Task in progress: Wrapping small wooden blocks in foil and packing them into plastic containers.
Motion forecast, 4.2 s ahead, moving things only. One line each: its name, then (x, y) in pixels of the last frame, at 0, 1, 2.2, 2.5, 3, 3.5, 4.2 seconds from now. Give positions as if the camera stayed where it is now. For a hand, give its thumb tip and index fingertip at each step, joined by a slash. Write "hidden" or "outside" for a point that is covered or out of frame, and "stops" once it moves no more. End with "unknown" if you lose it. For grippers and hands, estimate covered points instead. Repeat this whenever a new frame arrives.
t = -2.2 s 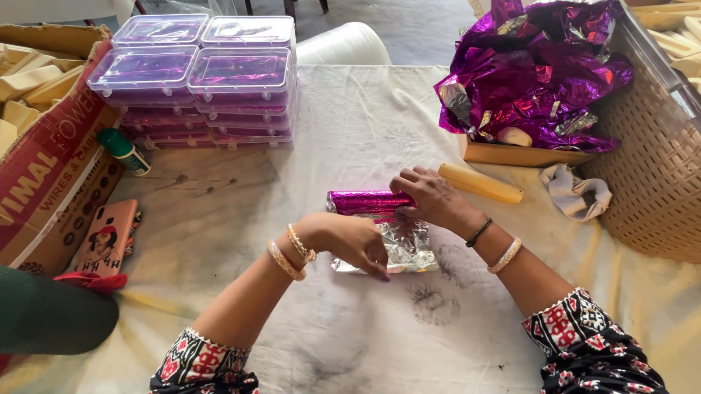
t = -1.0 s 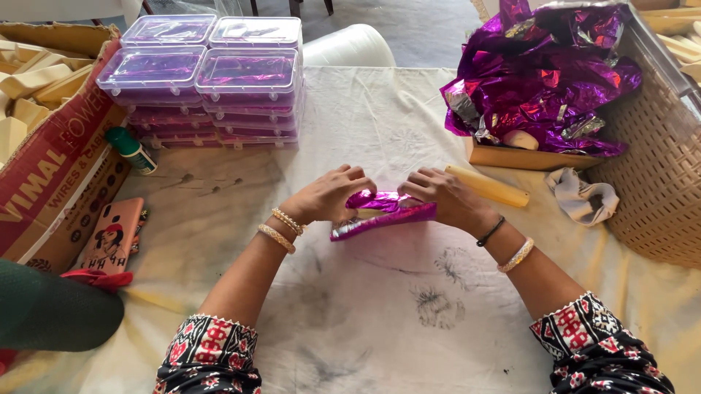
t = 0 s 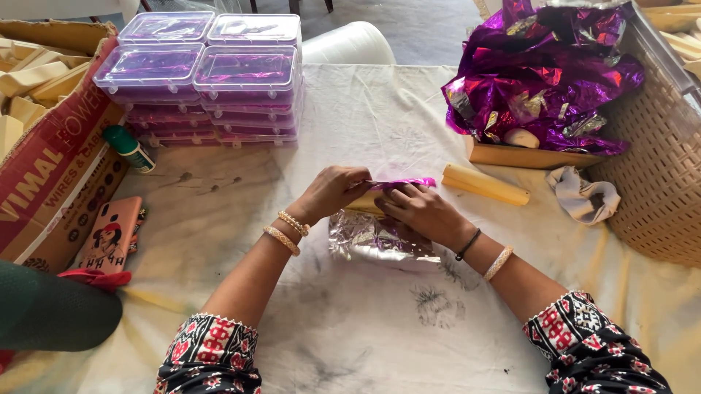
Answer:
small pale wooden block: (369, 202) (378, 201) (380, 202) (386, 211) hidden hidden hidden
left hand: (370, 186)/(363, 183) (365, 178)/(361, 175) (363, 192)/(366, 184) (358, 217)/(369, 198) (356, 207)/(362, 207) (364, 206)/(358, 208) (358, 222)/(354, 224)
right hand: (390, 217)/(378, 200) (394, 208)/(396, 182) (401, 202)/(413, 148) (407, 198)/(407, 180) (411, 208)/(408, 199) (417, 218)/(413, 213) (414, 218)/(402, 208)

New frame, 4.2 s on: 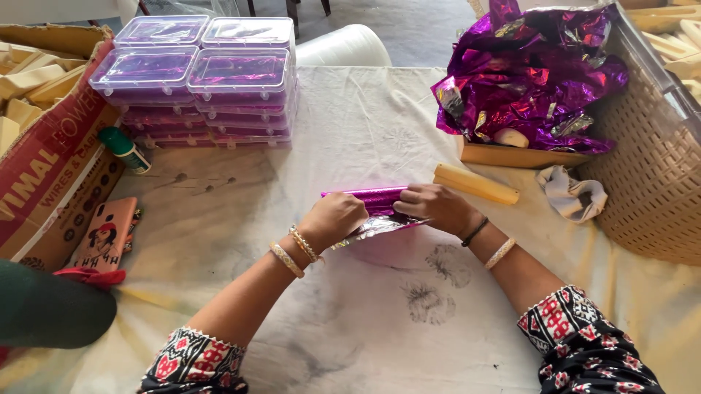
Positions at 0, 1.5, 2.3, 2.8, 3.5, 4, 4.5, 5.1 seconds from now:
purple and silver foil sheet: (378, 212) (376, 220) (379, 219) (379, 199) (373, 186) (370, 184) (370, 185) (371, 194)
left hand: (353, 220)/(349, 222) (354, 209)/(358, 186) (356, 205)/(355, 194) (351, 206)/(353, 196) (340, 191)/(334, 190) (336, 179)/(327, 164) (340, 182)/(342, 182) (335, 185)/(338, 189)
right hand: (407, 215)/(396, 205) (400, 206)/(398, 203) (430, 266)/(389, 220) (413, 190)/(409, 180) (400, 172)/(407, 169) (400, 171)/(415, 162) (399, 174)/(409, 167) (402, 180)/(394, 184)

